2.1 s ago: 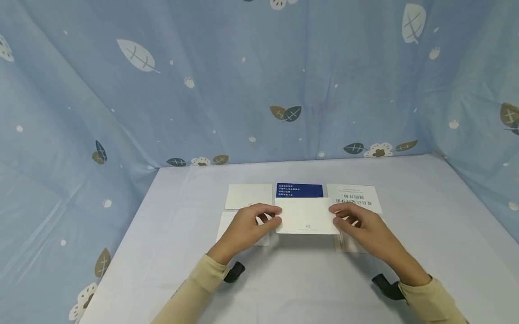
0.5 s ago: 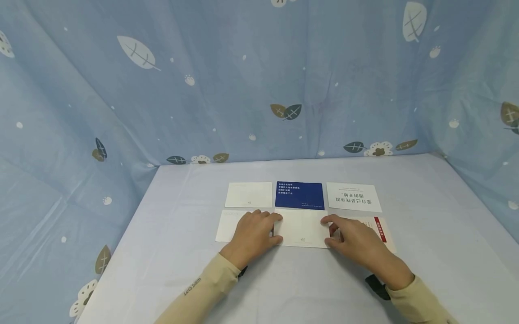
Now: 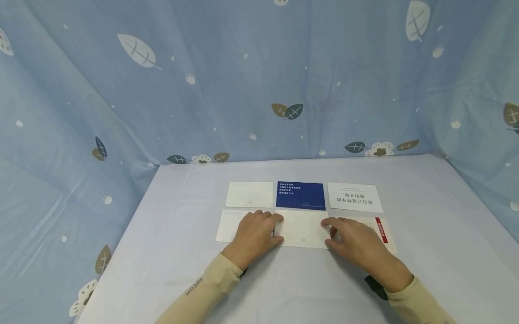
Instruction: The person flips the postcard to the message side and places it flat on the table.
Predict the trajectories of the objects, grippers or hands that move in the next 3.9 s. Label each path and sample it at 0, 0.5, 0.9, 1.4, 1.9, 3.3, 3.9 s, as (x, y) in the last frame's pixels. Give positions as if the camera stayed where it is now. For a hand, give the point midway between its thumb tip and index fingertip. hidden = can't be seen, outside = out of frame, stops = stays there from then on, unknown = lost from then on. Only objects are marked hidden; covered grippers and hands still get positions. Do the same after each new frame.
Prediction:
left hand: (280, 230) (279, 233) (279, 234) (279, 234) (278, 225) (280, 190) unknown
right hand: (325, 236) (325, 240) (325, 240) (325, 241) (330, 224) (338, 193) (325, 193)

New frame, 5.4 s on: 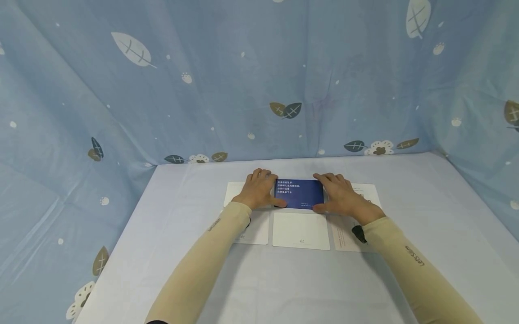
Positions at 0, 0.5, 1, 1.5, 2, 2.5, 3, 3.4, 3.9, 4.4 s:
blue postcard with white back: (299, 194) (299, 193) (299, 192) (299, 193) (299, 193) (299, 192) (300, 190) stops
left hand: (281, 192) (279, 191) (278, 188) (276, 190) (275, 193) (274, 191) (274, 190) (274, 190) (274, 184) (272, 184)
right hand: (313, 192) (318, 188) (320, 185) (322, 194) (322, 195) (323, 192) (323, 192) (324, 190) (325, 185) (325, 183)

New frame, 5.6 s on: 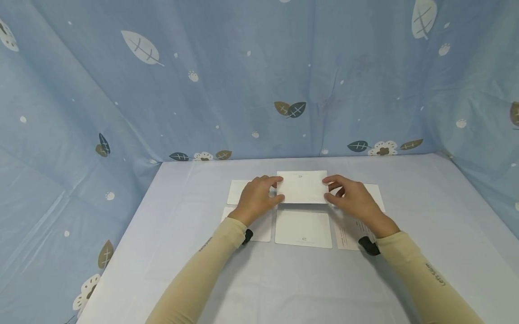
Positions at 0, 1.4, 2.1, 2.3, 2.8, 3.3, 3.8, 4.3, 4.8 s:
blue postcard with white back: (302, 187) (303, 195) (288, 191) stops
white postcard with dark lettering: (373, 193) (373, 193) (373, 193) (373, 193) (373, 193) (373, 193) (373, 193) (373, 193) (357, 186)
left hand: (282, 189) (283, 197) (284, 200) (284, 199) (296, 181) (321, 185) (332, 189) (338, 192) (338, 193)
right hand: (324, 190) (323, 202) (323, 203) (326, 200) (373, 192) (387, 191) (381, 193) (377, 194) (374, 195)

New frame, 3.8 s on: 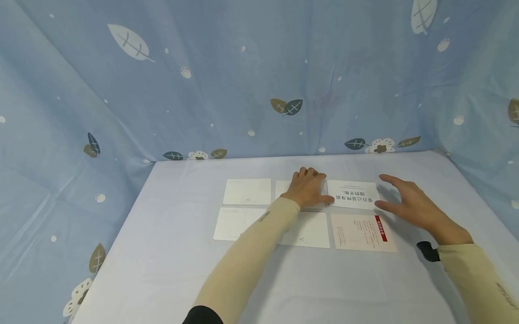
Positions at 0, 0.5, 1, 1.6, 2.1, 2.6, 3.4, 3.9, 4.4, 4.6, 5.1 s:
white postcard with dark lettering: (354, 194) (354, 194) (359, 193) (362, 192) (366, 194) (371, 197) (373, 199) (371, 198) (375, 196) (374, 194) (370, 194)
right hand: (379, 192) (375, 193) (372, 194) (373, 192) (383, 186) (384, 194) (387, 195) (386, 195) (388, 190) (387, 189) (390, 183)

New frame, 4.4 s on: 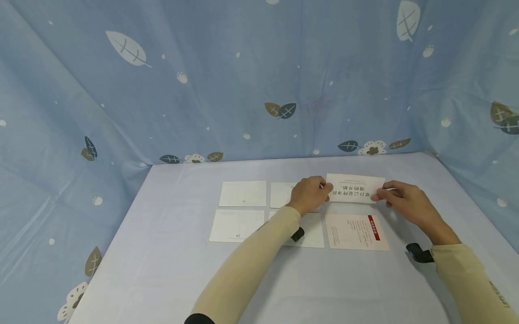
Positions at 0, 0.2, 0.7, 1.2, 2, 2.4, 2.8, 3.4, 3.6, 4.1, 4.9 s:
right hand: (379, 190) (378, 189) (380, 183) (380, 184) (378, 186) (376, 188) (372, 190) (371, 194) (371, 196) (369, 198) (369, 200)

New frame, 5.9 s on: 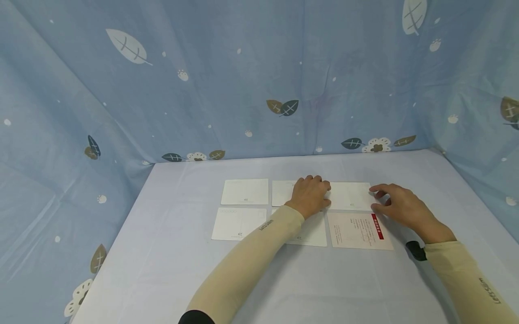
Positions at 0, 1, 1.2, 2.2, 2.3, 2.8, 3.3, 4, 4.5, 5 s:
left hand: (329, 197) (327, 191) (330, 199) (337, 228) stops
right hand: (373, 201) (380, 195) (380, 194) (374, 225) (374, 226) (374, 230) (373, 230) stops

